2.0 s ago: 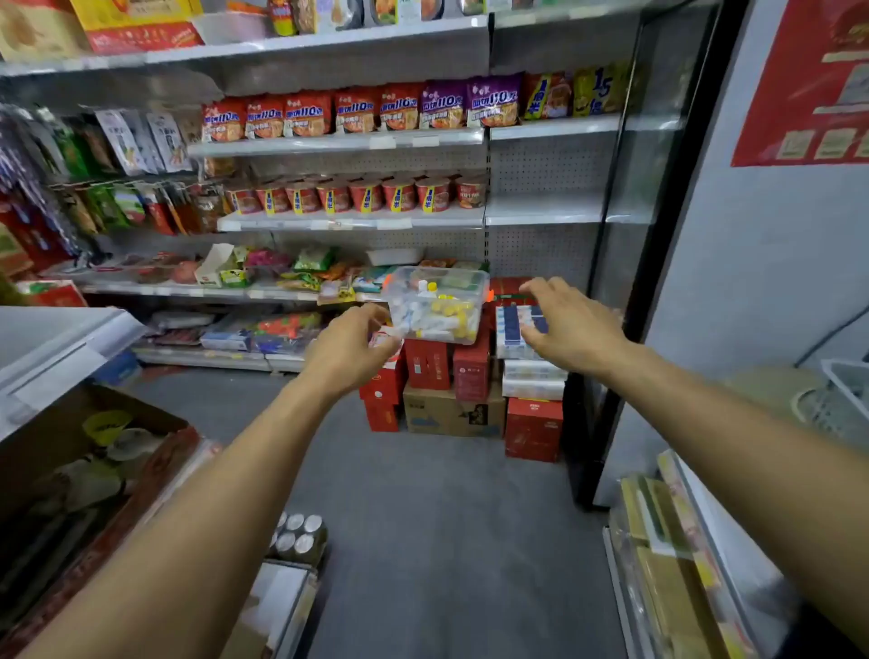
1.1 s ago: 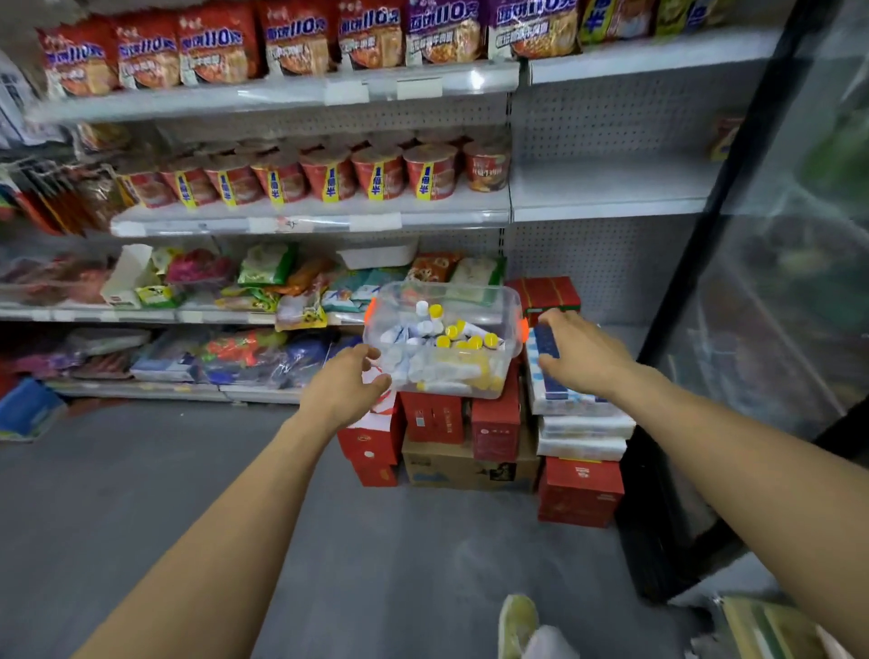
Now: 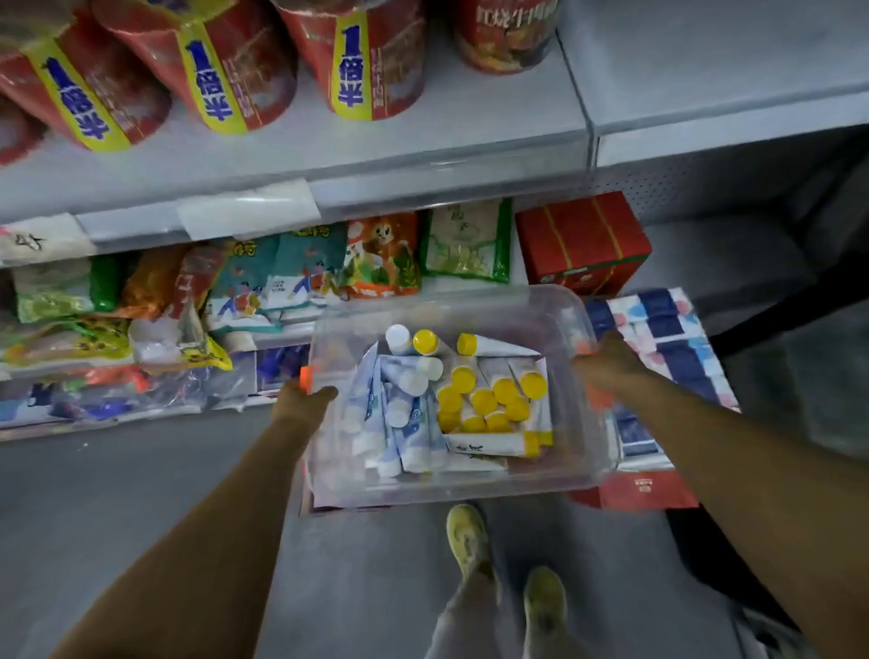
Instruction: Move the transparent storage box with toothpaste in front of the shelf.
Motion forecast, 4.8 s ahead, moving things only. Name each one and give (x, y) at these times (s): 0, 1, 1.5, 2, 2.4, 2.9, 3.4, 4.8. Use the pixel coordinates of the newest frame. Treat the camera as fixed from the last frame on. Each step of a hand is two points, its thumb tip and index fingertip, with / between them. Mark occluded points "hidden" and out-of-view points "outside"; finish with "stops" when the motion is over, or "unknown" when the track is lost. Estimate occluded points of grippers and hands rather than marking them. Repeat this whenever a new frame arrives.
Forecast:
transparent storage box with orange latches: (455, 397) (486, 448) outside outside hidden hidden hidden hidden
left hand: (332, 393)/(314, 393) (349, 464)/(330, 487) outside outside unknown
right hand: (560, 365)/(589, 354) (587, 371)/(621, 352) (613, 540)/(628, 467) outside outside unknown

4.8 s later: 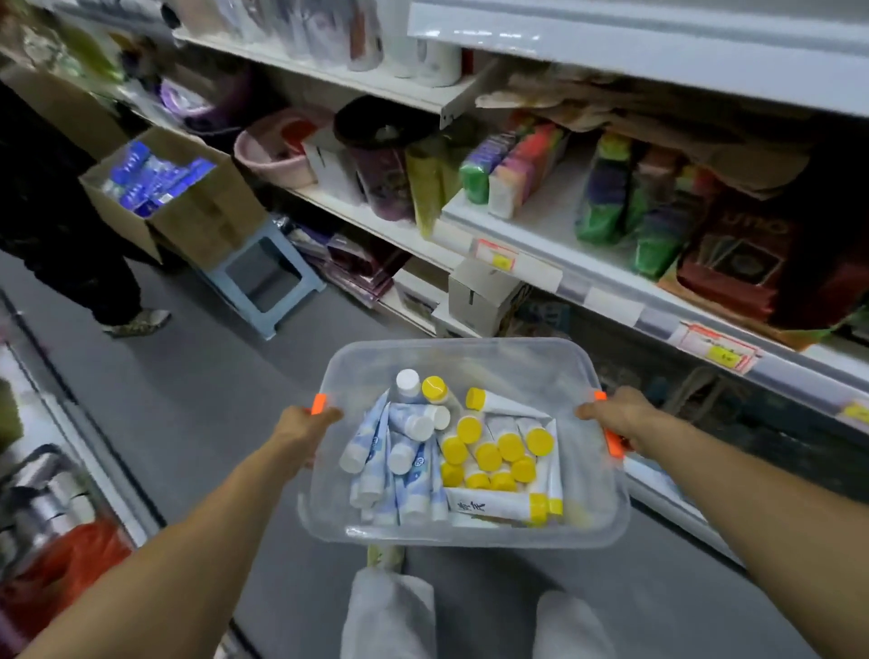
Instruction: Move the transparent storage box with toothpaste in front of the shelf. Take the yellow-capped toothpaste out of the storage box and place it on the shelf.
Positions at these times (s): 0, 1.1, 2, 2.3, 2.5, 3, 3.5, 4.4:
transparent storage box with orange latches: (463, 443) (370, 366) (367, 357) stops
white toothpaste tube with yellow cap: (443, 399) (443, 399) (432, 389) (418, 374) (383, 339) (334, 265) (299, 89) outside
white toothpaste tube with yellow cap: hidden hidden hidden hidden hidden (376, 269) (340, 97) outside
left hand: (340, 411)/(327, 430) (320, 335)/(312, 332) (395, 340)/(399, 340) (395, 341)/(392, 333) (383, 330)/(371, 338) (337, 284)/(342, 292) (308, 116)/(313, 110) outside
right hand: (573, 416)/(597, 412) (449, 395)/(464, 403) (438, 395)/(466, 398) (439, 390)/(460, 392) (437, 377)/(442, 389) (387, 291)/(381, 299) (342, 124)/(352, 130) outside

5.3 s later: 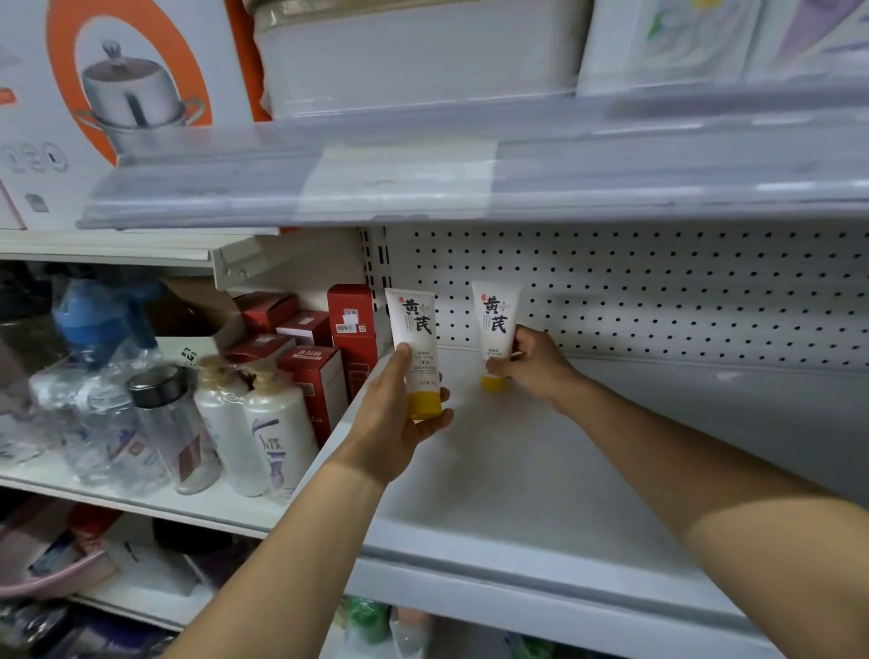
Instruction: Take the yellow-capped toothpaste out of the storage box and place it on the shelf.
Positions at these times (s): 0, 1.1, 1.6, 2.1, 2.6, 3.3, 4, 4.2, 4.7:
white toothpaste tube with yellow cap: (417, 351) (493, 331) stops
white toothpaste tube with yellow cap: (496, 334) (563, 341) (554, 341) stops
left hand: (409, 343)/(427, 352) (460, 351)/(466, 346) (450, 353)/(454, 350) (432, 411)/(450, 403) outside outside outside outside outside
right hand: (487, 368)/(489, 339) (546, 381)/(564, 359) (541, 381)/(555, 352) (548, 430)/(543, 412) outside outside outside outside outside

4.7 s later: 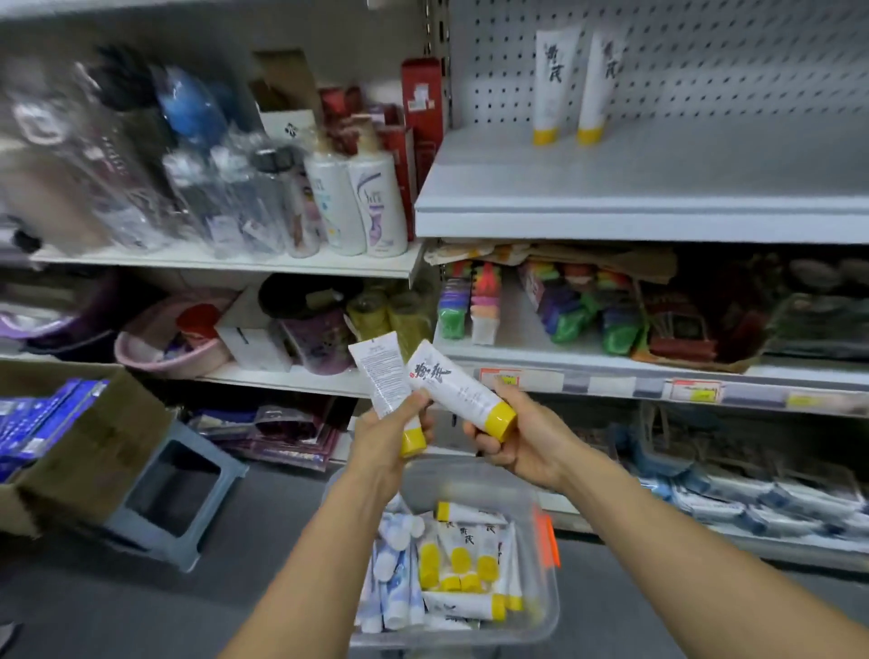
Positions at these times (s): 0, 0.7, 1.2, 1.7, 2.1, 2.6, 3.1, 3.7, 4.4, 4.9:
white toothpaste tube with yellow cap: (460, 389) (538, 198) (686, 81) (661, 85) (664, 78) stops
white toothpaste tube with yellow cap: (390, 390) (457, 169) (572, 103) (592, 90) (602, 92) (660, 60) (729, 75) (724, 77) stops
left hand: (429, 396)/(425, 395) (508, 188)/(496, 179) (594, 113)/(596, 112) (618, 98)/(610, 96) (616, 94)/(619, 91) (666, 84)/(665, 85) (681, 90)/(660, 87) (652, 99)/(641, 95) (618, 123)/(610, 123) (460, 344)/(446, 339)
right hand: (486, 383)/(459, 405) (525, 241)/(526, 216) (660, 120)/(668, 101) (642, 114)/(655, 94) (658, 105)/(684, 89) (652, 127)/(653, 102) (698, 116)/(722, 94) (695, 117)/(720, 97) (691, 144)/(697, 124) (504, 337)/(502, 316)

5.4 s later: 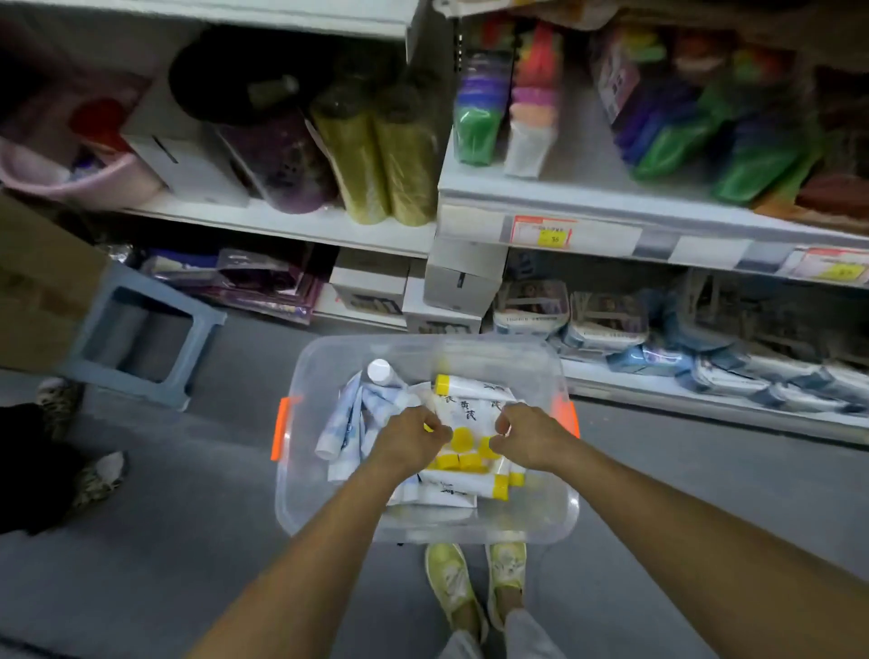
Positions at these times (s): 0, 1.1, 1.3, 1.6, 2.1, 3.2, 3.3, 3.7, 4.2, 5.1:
white toothpaste tube with yellow cap: hidden (492, 436) (480, 402) (487, 348) outside outside outside outside stops
white toothpaste tube with yellow cap: hidden (450, 438) (445, 424) (428, 373) (568, 65) outside outside outside outside outside
left hand: (454, 431)/(445, 436) (479, 437)/(455, 441) (463, 440)/(462, 443) (460, 395)/(458, 402) (672, 34)/(661, 72) outside outside outside outside outside
right hand: (494, 443)/(505, 436) (483, 451)/(490, 443) (483, 448)/(480, 435) (485, 400)/(480, 361) (804, 92)/(695, 89) outside outside outside outside outside

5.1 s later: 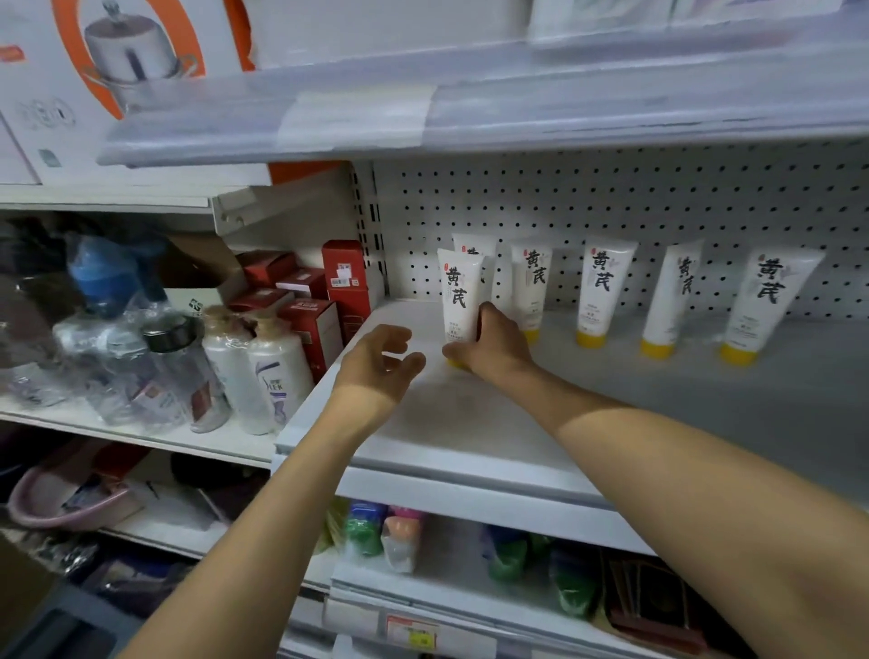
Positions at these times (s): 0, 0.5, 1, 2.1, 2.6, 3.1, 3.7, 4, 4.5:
white toothpaste tube with yellow cap: hidden hidden hidden outside outside outside outside outside (331, 475)
white toothpaste tube with yellow cap: hidden hidden hidden hidden outside outside outside outside (412, 473)
left hand: (421, 350)/(410, 331) (423, 359)/(416, 341) (415, 461)/(405, 424) outside outside outside outside outside (332, 528)/(353, 511)
right hand: (444, 348)/(469, 324) (444, 352)/(474, 324) (490, 439)/(492, 395) outside outside outside outside outside (387, 543)/(402, 491)

